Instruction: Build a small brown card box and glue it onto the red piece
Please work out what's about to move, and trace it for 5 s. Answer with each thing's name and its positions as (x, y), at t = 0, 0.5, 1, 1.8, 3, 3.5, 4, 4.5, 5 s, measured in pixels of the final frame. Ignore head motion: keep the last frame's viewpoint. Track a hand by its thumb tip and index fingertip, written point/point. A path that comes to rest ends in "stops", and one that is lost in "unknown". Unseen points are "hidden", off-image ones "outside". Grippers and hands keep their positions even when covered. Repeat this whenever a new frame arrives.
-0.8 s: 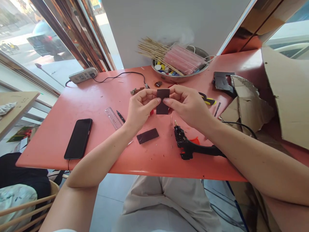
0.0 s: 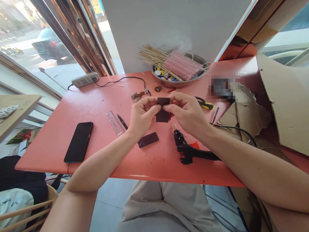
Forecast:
left hand: (163, 107)/(160, 103) (163, 106)/(155, 104) (165, 105)/(156, 109) (169, 100)/(162, 107) (162, 105)/(154, 110) (165, 106)/(157, 105) (162, 105)/(154, 105) (163, 105)/(161, 109) (161, 105)/(156, 105)
right hand: (162, 108)/(167, 108) (161, 107)/(161, 102) (162, 107)/(163, 104) (160, 107)/(161, 104) (158, 108)/(159, 106) (163, 108)/(162, 102) stops

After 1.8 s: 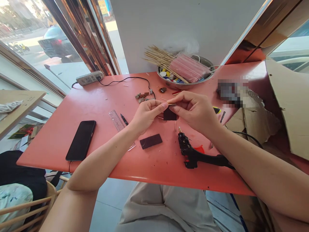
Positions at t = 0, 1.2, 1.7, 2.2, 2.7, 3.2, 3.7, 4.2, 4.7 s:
left hand: (175, 101)/(167, 108) (167, 106)/(160, 111) (171, 108)/(163, 106) (168, 106)/(160, 106) (168, 107)/(166, 110) (167, 106)/(162, 106) (166, 109)/(161, 105) (167, 109)/(162, 107) (168, 110)/(161, 108)

